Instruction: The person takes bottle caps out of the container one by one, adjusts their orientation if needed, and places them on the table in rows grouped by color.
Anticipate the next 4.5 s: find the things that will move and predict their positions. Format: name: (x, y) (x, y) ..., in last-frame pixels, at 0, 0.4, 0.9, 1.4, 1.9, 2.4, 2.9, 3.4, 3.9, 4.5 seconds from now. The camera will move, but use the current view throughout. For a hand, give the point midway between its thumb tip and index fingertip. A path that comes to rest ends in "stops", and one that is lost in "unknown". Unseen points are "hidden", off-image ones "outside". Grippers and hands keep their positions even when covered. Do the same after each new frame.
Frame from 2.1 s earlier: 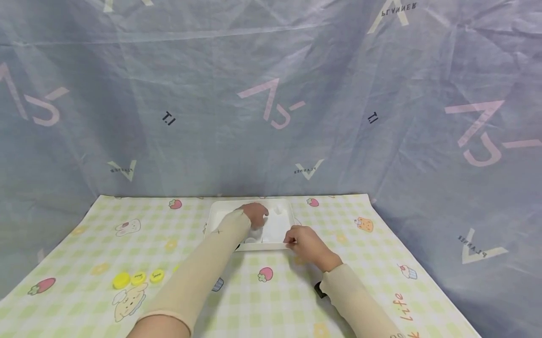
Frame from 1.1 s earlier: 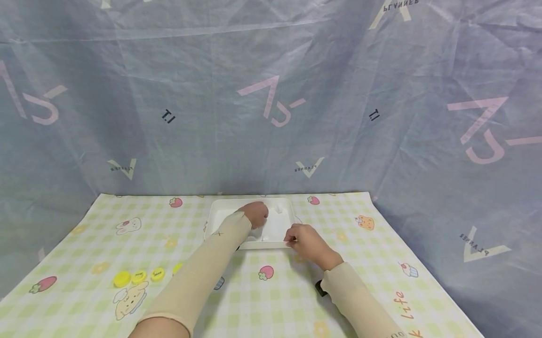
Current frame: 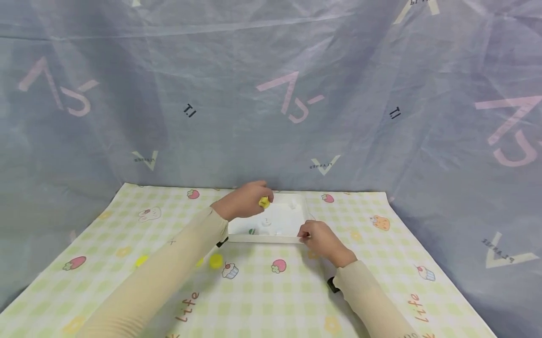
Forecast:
yellow bottle cap with dark print: (265, 202) (249, 229) (237, 260) (235, 262) stops
left hand: (268, 207) (254, 234) (240, 268) (236, 272) (239, 270) (254, 237) (276, 216) (284, 230) (282, 233) (280, 234)

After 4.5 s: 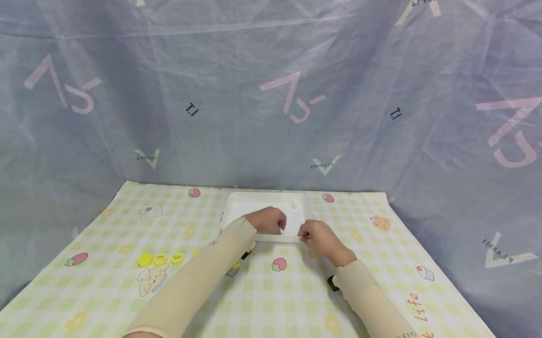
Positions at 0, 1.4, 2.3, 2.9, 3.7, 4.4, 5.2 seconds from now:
plain white bottle cap: (280, 231) (183, 239) (136, 276) (135, 277) (130, 281) stops
left hand: (281, 233) (189, 243) (138, 281) (138, 281) (143, 251) (249, 215) (259, 228)

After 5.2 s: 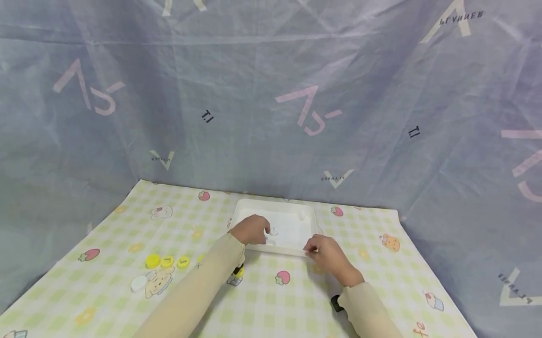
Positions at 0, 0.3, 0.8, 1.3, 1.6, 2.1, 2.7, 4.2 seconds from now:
white bottle cap with green logo: hidden hidden hidden (261, 239) (246, 236) (216, 230) (167, 272) (160, 283)
left hand: (266, 237) (264, 241) (263, 242) (257, 237) (257, 236) (220, 237) (167, 274) (165, 280)

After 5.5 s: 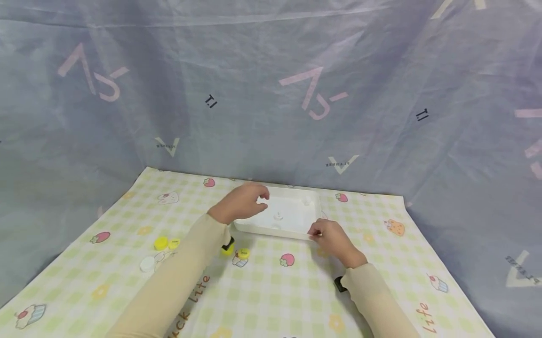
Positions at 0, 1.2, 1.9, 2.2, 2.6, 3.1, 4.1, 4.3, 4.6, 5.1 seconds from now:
white bottle cap with small mark: (278, 216) (282, 215) (282, 216) (282, 216) (271, 214) (222, 236) (189, 268) stops
left hand: (267, 204) (284, 219) (282, 220) (282, 216) (272, 217) (223, 238) (187, 270) (188, 272) (189, 273) (195, 261)

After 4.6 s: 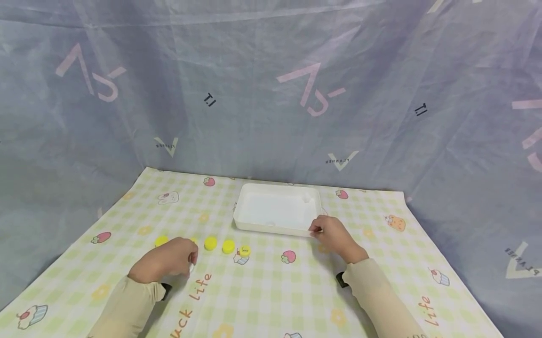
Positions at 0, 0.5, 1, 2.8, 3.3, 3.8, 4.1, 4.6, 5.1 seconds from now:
white bottle cap with dark print: hidden hidden hidden hidden hidden (255, 222) (255, 217) (250, 216) (226, 245)
left hand: (190, 272) (195, 260) (226, 226) unknown

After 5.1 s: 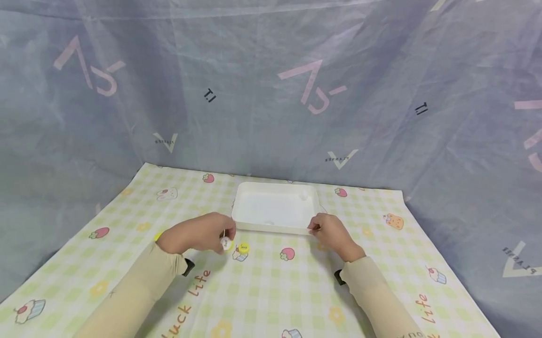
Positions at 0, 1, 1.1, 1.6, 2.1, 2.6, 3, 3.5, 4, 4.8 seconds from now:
white bottle cap with dark print: (226, 242) (206, 268) stops
left hand: (226, 248) (204, 274) (205, 275) (205, 274) (207, 272) (242, 226) (276, 209) (279, 209) (276, 223) (272, 218)

